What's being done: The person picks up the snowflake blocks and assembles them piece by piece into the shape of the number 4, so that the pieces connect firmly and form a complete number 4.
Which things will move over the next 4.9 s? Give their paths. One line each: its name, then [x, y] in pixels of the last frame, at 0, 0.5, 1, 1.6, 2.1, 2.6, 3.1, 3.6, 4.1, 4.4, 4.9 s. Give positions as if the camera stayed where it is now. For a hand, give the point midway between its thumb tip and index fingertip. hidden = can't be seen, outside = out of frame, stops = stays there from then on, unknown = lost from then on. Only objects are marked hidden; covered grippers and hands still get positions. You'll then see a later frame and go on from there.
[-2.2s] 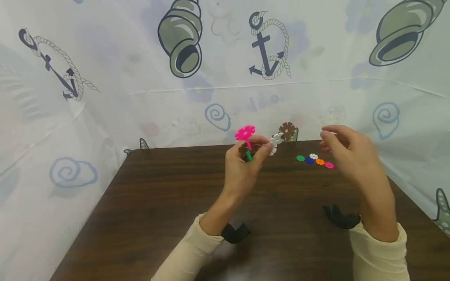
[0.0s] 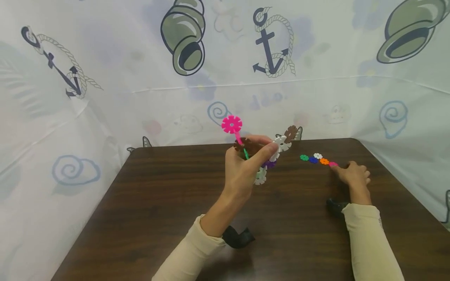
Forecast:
multicolored snowflake block assembly: [266, 154] [266, 154] [267, 155] [265, 154] [265, 154] [265, 154] [266, 155] [266, 155] [270, 155] [271, 157] [274, 159]
pink snowflake block: [333, 165] [333, 164] [334, 166] [330, 162] [328, 151] [329, 142] [325, 135] [322, 132] [322, 131] [323, 131] [318, 132]
left hand: [267, 145] [267, 146] [268, 147] [266, 147] [265, 146] [265, 146] [266, 147] [267, 148] [272, 150] [273, 152] [277, 155]
right hand: [336, 164] [330, 161] [328, 166] [325, 160] [322, 150] [318, 142] [314, 135] [312, 131] stops

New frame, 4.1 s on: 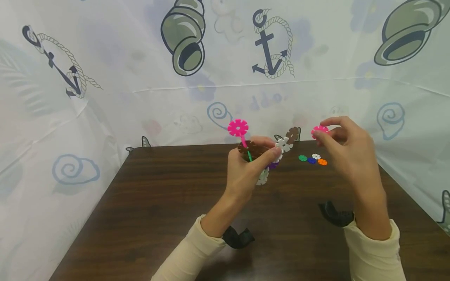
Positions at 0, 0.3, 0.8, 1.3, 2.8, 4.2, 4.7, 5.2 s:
pink snowflake block: [320, 131] [321, 131] [316, 131] [313, 134] [302, 127] stops
left hand: [271, 149] [272, 151] [276, 154] [278, 156] [271, 150] stops

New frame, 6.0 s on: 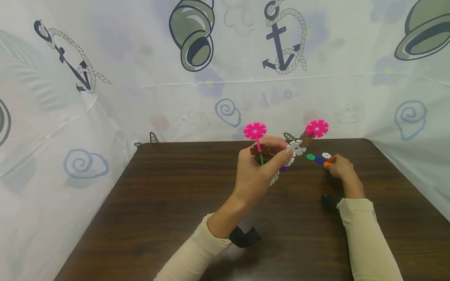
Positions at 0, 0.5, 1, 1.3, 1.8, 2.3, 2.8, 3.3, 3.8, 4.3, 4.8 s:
multicolored snowflake block assembly: [280, 157] [281, 157] [280, 158] [280, 158] [279, 157] [277, 156] [276, 155] [272, 153] stops
pink snowflake block: [317, 128] [318, 129] [318, 130] [318, 130] [315, 128] [313, 126] [311, 125] [305, 121] [299, 117] [296, 115] [299, 118]
orange snowflake block: [328, 164] [327, 166] [327, 168] [327, 170] [323, 157] [317, 136] [320, 131] [310, 136] [302, 143] stops
left hand: [283, 151] [284, 151] [283, 153] [282, 153] [281, 151] [279, 151] [278, 149] [274, 146] stops
right hand: [323, 163] [322, 165] [321, 169] [319, 169] [313, 156] [308, 134] [306, 125] [300, 130] [293, 139] stops

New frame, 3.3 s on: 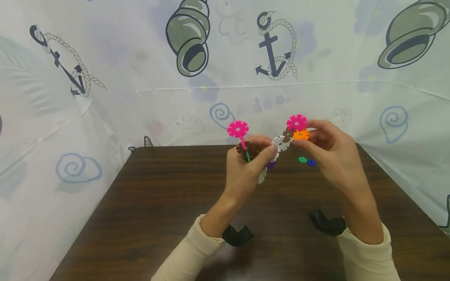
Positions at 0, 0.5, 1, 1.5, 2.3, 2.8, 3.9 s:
pink snowflake block: [297, 123] [291, 119] stops
orange snowflake block: [302, 136] [294, 142] [290, 142] [290, 144] [289, 146] stops
right hand: [292, 133] [286, 141] [283, 140] [284, 143] [287, 142] [316, 129] [329, 148]

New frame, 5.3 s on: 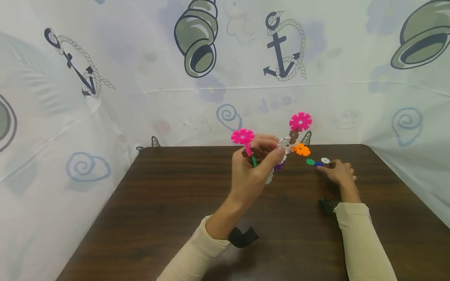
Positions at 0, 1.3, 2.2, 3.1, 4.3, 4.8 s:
multicolored snowflake block assembly: hidden [273, 155] [268, 159] [259, 154] [257, 152] [257, 152]
pink snowflake block: hidden [299, 121] [288, 133] [276, 124] [269, 119] [268, 119]
orange snowflake block: hidden [300, 149] [290, 156] [281, 148] [276, 143] [275, 142]
blue snowflake block: [319, 165] [321, 167] [312, 158] [304, 145] [290, 146] [287, 145]
right hand: [320, 164] [315, 166] [301, 156] [296, 140] [285, 141] [283, 141]

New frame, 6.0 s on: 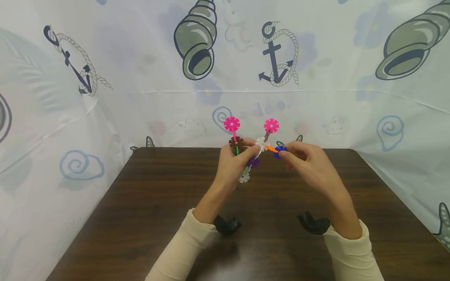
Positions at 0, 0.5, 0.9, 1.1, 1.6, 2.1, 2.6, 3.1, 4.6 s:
multicolored snowflake block assembly: [252, 153] [252, 154] [253, 147] [257, 137] [252, 128] [248, 131] [249, 131] [248, 131] [244, 130]
pink snowflake block: [271, 126] [277, 134] [284, 129] [293, 125] [290, 127] [283, 136] [284, 136] [284, 135] [281, 133]
orange snowflake block: [272, 149] [270, 155] [273, 151] [278, 146] [270, 142] [261, 146] stops
blue snowflake block: [280, 152] [276, 161] [275, 158] [279, 153] [269, 149] [261, 154] [262, 155] [262, 155] [258, 153]
left hand: [252, 147] [252, 145] [247, 136] [228, 128] [251, 138] [251, 141] [250, 140] stops
right hand: [274, 157] [270, 165] [271, 162] [273, 158] [262, 154] [254, 158] [257, 162] [307, 160] [303, 164]

